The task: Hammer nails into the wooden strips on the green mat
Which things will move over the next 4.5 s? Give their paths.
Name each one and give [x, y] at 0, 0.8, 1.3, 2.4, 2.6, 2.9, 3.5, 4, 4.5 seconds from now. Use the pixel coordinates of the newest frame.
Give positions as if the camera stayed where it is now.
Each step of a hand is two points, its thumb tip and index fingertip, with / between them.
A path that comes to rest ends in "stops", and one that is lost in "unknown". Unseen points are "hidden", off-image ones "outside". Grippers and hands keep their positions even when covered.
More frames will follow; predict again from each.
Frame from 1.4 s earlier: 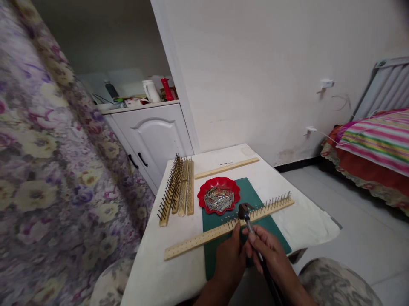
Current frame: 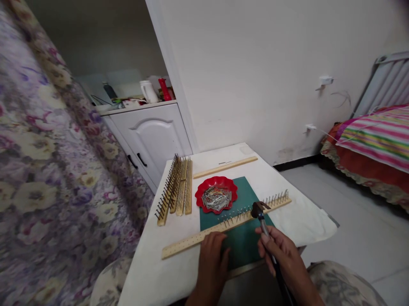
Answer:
claw hammer with black handle: [267, 237] [260, 245] [254, 246] [259, 254] [259, 254] [257, 254] [256, 256] [248, 256] [228, 251]
long wooden strip partly studded with nails: [229, 224] [216, 232] stops
left hand: [226, 249]/[228, 241] [186, 245]/[192, 236] [199, 252]/[202, 246] [217, 251]/[221, 240] [220, 256]/[219, 236] [221, 255]/[218, 233] [223, 253]/[217, 232] [224, 254]/[218, 233] [227, 255]/[222, 235]
right hand: [262, 232]/[258, 233] [256, 245]/[253, 243] [249, 248]/[247, 245] [251, 257]/[250, 254] [250, 258]/[249, 253] [250, 259]/[249, 255] [248, 261]/[246, 254] [241, 258]/[239, 256] [223, 247]/[220, 249]

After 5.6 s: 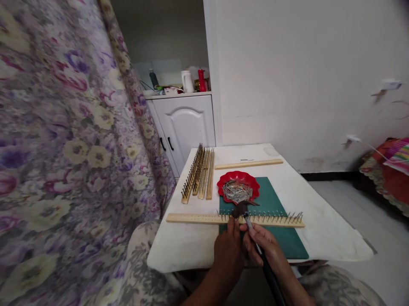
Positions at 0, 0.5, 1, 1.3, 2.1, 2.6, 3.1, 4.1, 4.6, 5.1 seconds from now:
claw hammer with black handle: [253, 235] [253, 236] [256, 234] [248, 232] [246, 231] [244, 231] [245, 230] [301, 232] [306, 238] [261, 247]
long wooden strip partly studded with nails: [235, 220] [234, 220] [234, 220] [233, 220] [232, 220] [232, 220] [232, 220] [235, 219] [250, 215] [250, 210]
left hand: [240, 241]/[240, 222] [237, 240]/[238, 222] [238, 242]/[237, 223] [239, 239]/[239, 224] [236, 243]/[234, 222] [236, 243]/[234, 222] [237, 245]/[235, 224] [209, 224]/[212, 219] [230, 221]/[232, 217] [231, 213]/[234, 210]
right hand: [252, 227]/[243, 230] [251, 229]/[242, 231] [251, 227]/[246, 227] [242, 226]/[239, 229] [240, 226]/[238, 229] [239, 224]/[237, 227] [241, 226]/[239, 230] [297, 221]/[287, 216] [305, 234]/[292, 233] [257, 253]/[257, 258]

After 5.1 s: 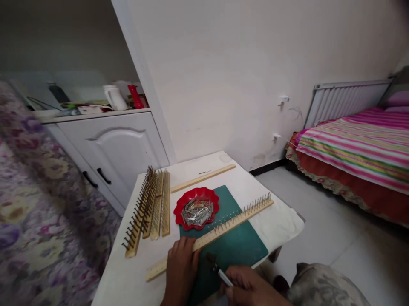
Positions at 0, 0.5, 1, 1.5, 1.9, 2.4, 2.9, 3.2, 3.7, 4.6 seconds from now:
claw hammer with black handle: [228, 281] [227, 284] [228, 282] [227, 279] [226, 278] [228, 279] [230, 279] [231, 281] [232, 281] [237, 285]
steel nail: hidden hidden hidden hidden hidden hidden hidden hidden [200, 213] [207, 230]
left hand: [194, 249]/[197, 243] [196, 249]/[198, 240] [192, 252]/[193, 242] [199, 215]/[199, 214] [200, 215]/[200, 215] [203, 217]/[203, 218] [201, 217]/[202, 219] [202, 215]/[201, 216] [201, 216]/[203, 215] [207, 232]/[208, 232]
right hand: [224, 294]/[226, 298] [224, 295]/[225, 302] [226, 292]/[230, 296] [225, 290]/[228, 292] [223, 291]/[229, 291] [228, 292]/[229, 292] [231, 296]/[234, 294] [226, 294]/[230, 293] [229, 296]/[228, 292] [234, 295]/[231, 296]

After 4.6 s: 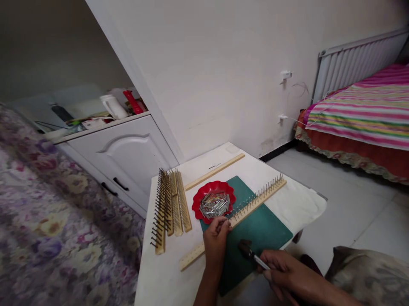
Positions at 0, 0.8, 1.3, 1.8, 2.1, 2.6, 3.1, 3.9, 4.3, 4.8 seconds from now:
claw hammer with black handle: [265, 267] [267, 266] [249, 234] [245, 234] [252, 235] [261, 233] [260, 232] [260, 234] stops
steel nail: hidden hidden hidden hidden hidden hidden hidden [219, 208] [224, 217] [246, 237]
left hand: [228, 222]/[228, 222] [231, 220]/[233, 221] [230, 223]/[234, 227] [229, 224]/[233, 229] [230, 223]/[234, 224] [220, 214]/[222, 216] [223, 210]/[224, 213] [217, 211]/[220, 213] [223, 220]/[224, 219] [246, 241]/[247, 243]
right hand: [264, 277]/[261, 277] [265, 274]/[265, 277] [243, 234]/[241, 236] [239, 233]/[239, 236] [247, 234]/[246, 237] [256, 233]/[256, 236] [255, 233]/[255, 239] [254, 235]/[256, 240] [256, 235]/[256, 239] [255, 234]/[255, 232]

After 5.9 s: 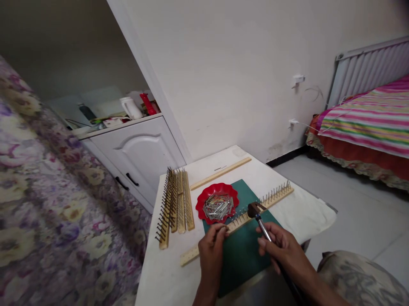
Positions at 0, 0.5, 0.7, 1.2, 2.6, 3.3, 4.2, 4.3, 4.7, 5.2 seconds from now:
claw hammer with black handle: [267, 236] [265, 237] [264, 237] [257, 243] [251, 235] [261, 241] [266, 235] [266, 235] [265, 236] [273, 242]
long wooden strip partly studded with nails: [240, 222] [240, 222] [240, 222] [240, 222] [238, 224] [243, 233] stops
left hand: [225, 229]/[228, 229] [227, 224]/[230, 226] [227, 224]/[230, 226] [227, 225]/[230, 228] [229, 231]/[230, 229] [233, 246]/[231, 238] [223, 206]/[224, 207] [223, 206]/[224, 208] [222, 206]/[225, 208] [222, 227]/[223, 228]
right hand: [257, 237]/[258, 234] [255, 238]/[257, 236] [254, 239]/[255, 237] [250, 241]/[250, 242] [244, 234]/[243, 233] [255, 242]/[254, 239] [261, 237]/[259, 235] [261, 237]/[259, 235] [260, 235]/[258, 234] [265, 237]/[262, 235]

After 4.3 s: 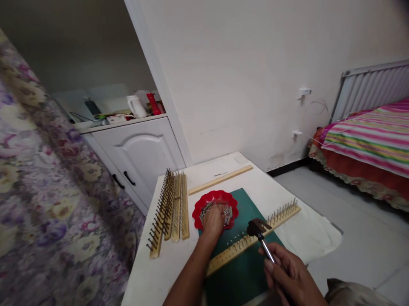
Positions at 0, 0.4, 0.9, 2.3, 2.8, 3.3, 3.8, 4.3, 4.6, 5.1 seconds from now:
claw hammer with black handle: [270, 256] [269, 257] [278, 266] [251, 273] [249, 275] [255, 271] [269, 256] [265, 254] [262, 255] [267, 288]
steel nail: hidden hidden [220, 241] [232, 253] [232, 254] [232, 251] hidden hidden hidden hidden
left hand: [222, 216]/[223, 218] [222, 216]/[225, 219] [221, 241]/[221, 241] [231, 253]/[232, 261] [229, 254]/[231, 265] [231, 254]/[234, 260] [217, 242]/[220, 244] [221, 223]/[222, 226] [220, 222]/[222, 225] [215, 220]/[218, 222]
right hand: [265, 258]/[261, 255] [264, 256]/[261, 254] [269, 259]/[265, 255] [243, 274]/[242, 272] [243, 275]/[243, 279] [249, 272]/[246, 269] [265, 256]/[260, 253] [260, 254]/[256, 253] [257, 253]/[254, 252] [261, 289]/[257, 283]

